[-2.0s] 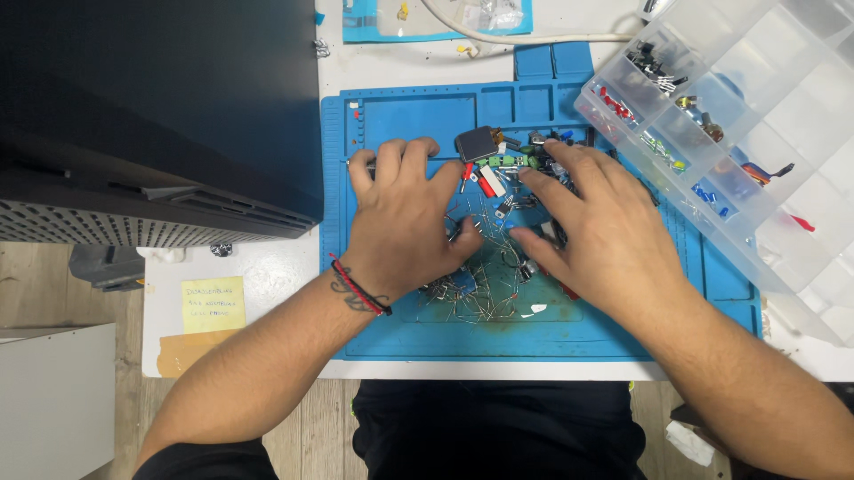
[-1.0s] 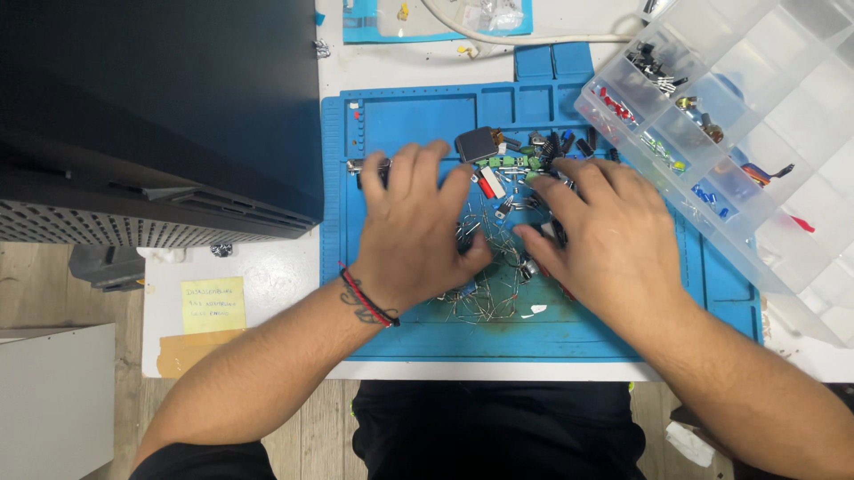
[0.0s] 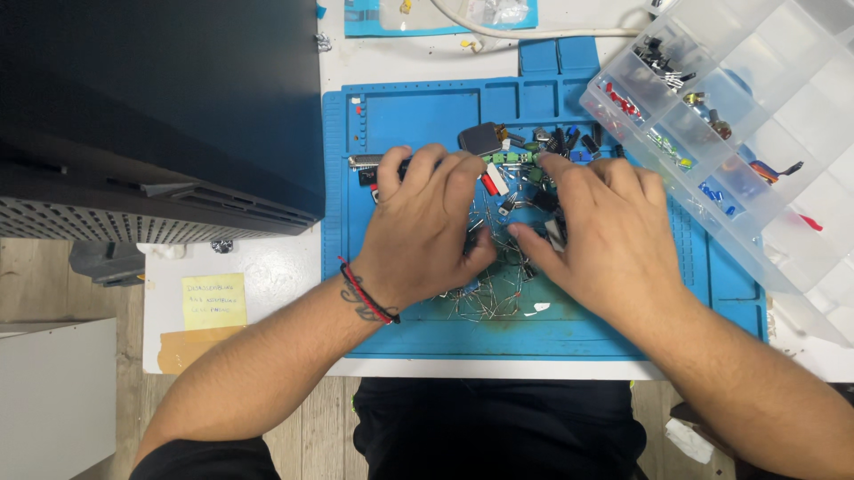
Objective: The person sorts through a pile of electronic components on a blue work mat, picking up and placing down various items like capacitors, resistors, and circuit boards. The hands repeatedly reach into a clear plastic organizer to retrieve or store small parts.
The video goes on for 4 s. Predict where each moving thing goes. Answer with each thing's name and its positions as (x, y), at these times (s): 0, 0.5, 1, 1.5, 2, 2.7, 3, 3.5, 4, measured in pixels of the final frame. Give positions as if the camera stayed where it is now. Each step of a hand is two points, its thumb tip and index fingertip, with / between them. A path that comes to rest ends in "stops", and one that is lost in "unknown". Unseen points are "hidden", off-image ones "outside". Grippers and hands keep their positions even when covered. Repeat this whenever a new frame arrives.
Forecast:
left hand: (485, 229)/(481, 167) (497, 231)/(492, 179) (491, 235)/(489, 186) (459, 203)/(463, 159) (501, 213)/(450, 148) (470, 215)/(473, 189) (462, 205)/(466, 199) (468, 212)/(478, 200) (518, 222)/(520, 201)
right hand: (515, 233)/(547, 161) (510, 231)/(536, 167) (510, 238)/(542, 161) (509, 242)/(557, 183) (514, 238)/(547, 183) (525, 212)/(530, 192) (520, 219)/(494, 208) (518, 214)/(513, 209) (523, 214)/(539, 201)

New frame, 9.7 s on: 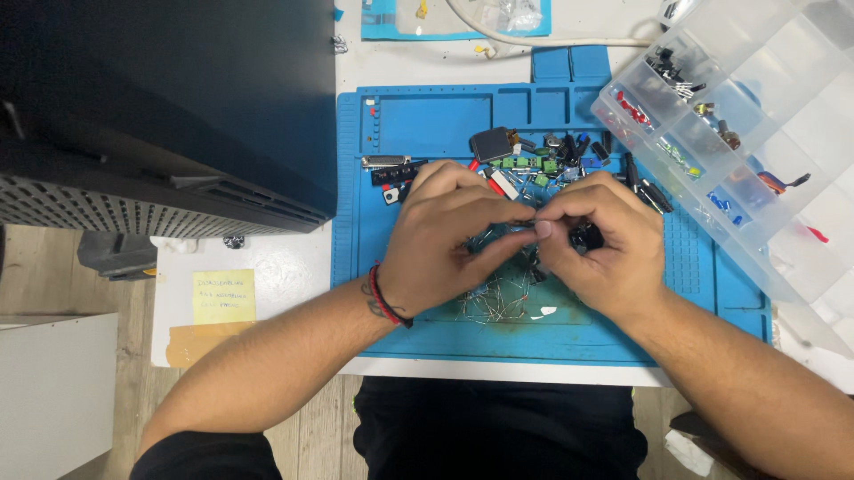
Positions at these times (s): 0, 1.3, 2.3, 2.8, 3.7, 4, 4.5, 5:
small black transistor with metal tab: (532, 223) (535, 228) (539, 233) (530, 219) (530, 211) (698, 94) (702, 91) hidden
left hand: (536, 238)/(529, 221) (530, 234)/(532, 231) (534, 242)/(535, 239) (528, 229)/(531, 220) (523, 214)/(528, 201) (524, 212)/(523, 185) (518, 210)/(521, 190) (498, 223)/(454, 238)
right hand: (544, 214)/(543, 220) (545, 221)/(544, 223) (543, 229)/(548, 230) (542, 218)/(536, 205) (535, 214)/(545, 216) (707, 97)/(705, 105) (725, 99)/(712, 91) (703, 132)/(684, 133)

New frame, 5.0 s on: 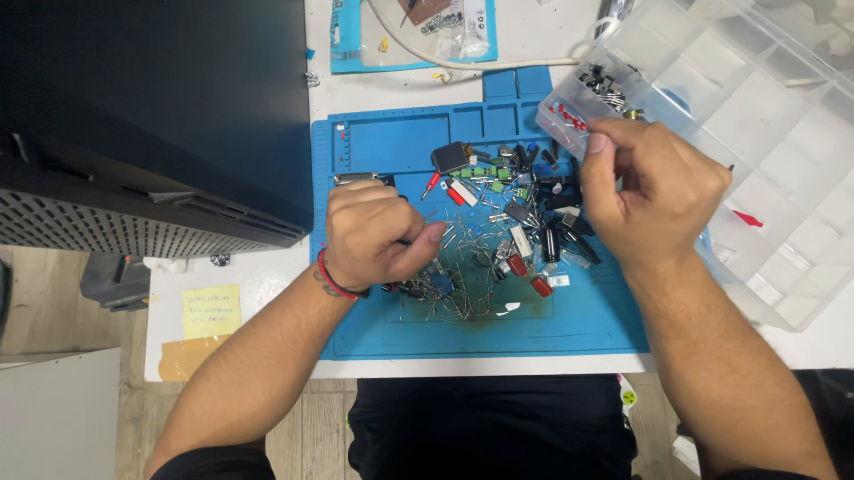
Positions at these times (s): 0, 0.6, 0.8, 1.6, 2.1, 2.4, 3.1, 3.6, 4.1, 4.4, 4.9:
black power transistor with long leads: (516, 211) (516, 211) (516, 211) (516, 204) (504, 205) (483, 210) (482, 214) (472, 214) (472, 214) (472, 225) (473, 231)
left hand: (442, 223)/(407, 240) (428, 185)/(400, 206) (427, 178)/(403, 198) (429, 178)/(402, 201) (430, 191)/(406, 208) (470, 226)/(472, 172) (465, 225)/(471, 207) (466, 219)/(472, 204) (464, 216)/(472, 203) (466, 220)/(474, 214) (467, 226)/(471, 225)
right hand: (608, 133)/(595, 135) (520, 189)/(527, 185) (536, 199)/(540, 183) (531, 211)/(530, 201) (512, 217)/(512, 204) (487, 211)/(489, 206) (488, 224)/(485, 199) (479, 224)/(486, 203) (479, 215)/(479, 206) (474, 223)/(478, 219) (475, 227)/(479, 229)

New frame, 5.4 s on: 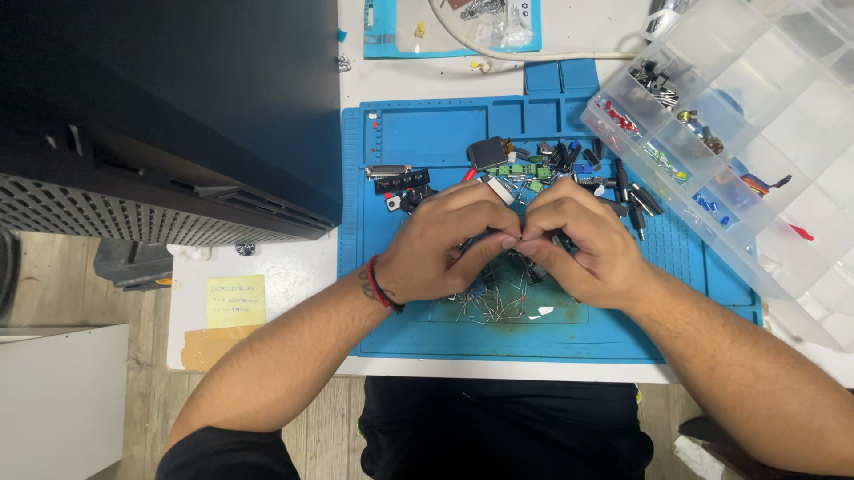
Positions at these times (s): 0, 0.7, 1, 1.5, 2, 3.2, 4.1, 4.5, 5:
black power transistor with long leads: (518, 241) (524, 233) (517, 230) (521, 229) (524, 225) (527, 217) (519, 222) (514, 224) (525, 225)
left hand: (517, 235)/(525, 237) (518, 239)/(530, 226) (522, 241)/(528, 216) (521, 238)/(524, 222) (515, 231)/(525, 221) (524, 228)/(527, 213) (516, 230)/(531, 213) (504, 227)/(520, 213) (507, 231)/(522, 218)
right hand: (522, 237)/(524, 238) (530, 231)/(533, 231) (535, 223)/(538, 214) (528, 223)/(530, 218) (528, 223)/(532, 219) (542, 218)/(542, 204) (533, 216)/(528, 213) (524, 221)/(523, 223) (530, 235)/(531, 225)

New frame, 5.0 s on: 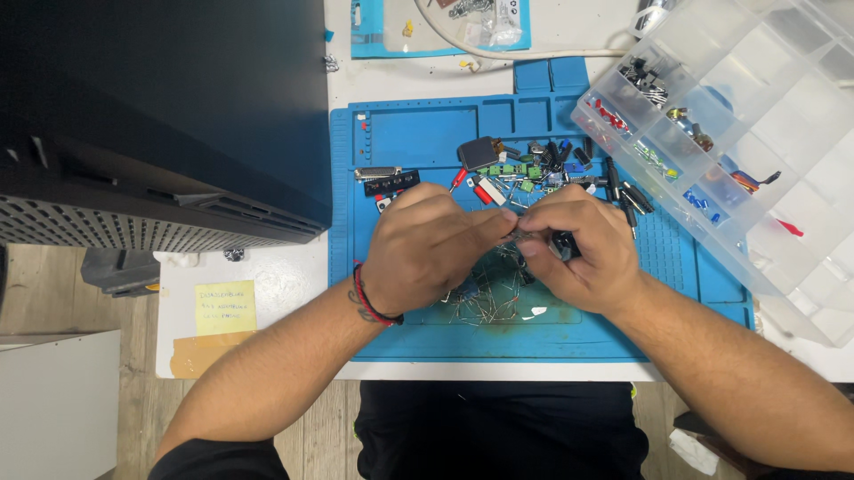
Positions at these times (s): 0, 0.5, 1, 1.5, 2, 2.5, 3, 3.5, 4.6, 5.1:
black power transistor with long leads: (516, 227) (515, 233) (513, 224) (510, 222) (509, 220) (504, 219) (502, 221) (574, 181) hidden hidden
left hand: (499, 234)/(513, 220) (505, 237)/(518, 224) (499, 230)/(508, 221) (493, 223)/(506, 219) (499, 222)/(503, 216) (494, 225)/(502, 205) (494, 222)/(501, 205) (490, 205)/(501, 179) (493, 206)/(494, 195) (468, 195)/(462, 187)
right hand: (522, 237)/(523, 226) (510, 250)/(519, 236) (520, 235)/(523, 225) (526, 224)/(522, 219) (526, 220)/(520, 218) (518, 219)/(517, 212) (515, 225)/(514, 215) (580, 173)/(578, 174) (738, 86)/(737, 76) (595, 168)/(588, 152)

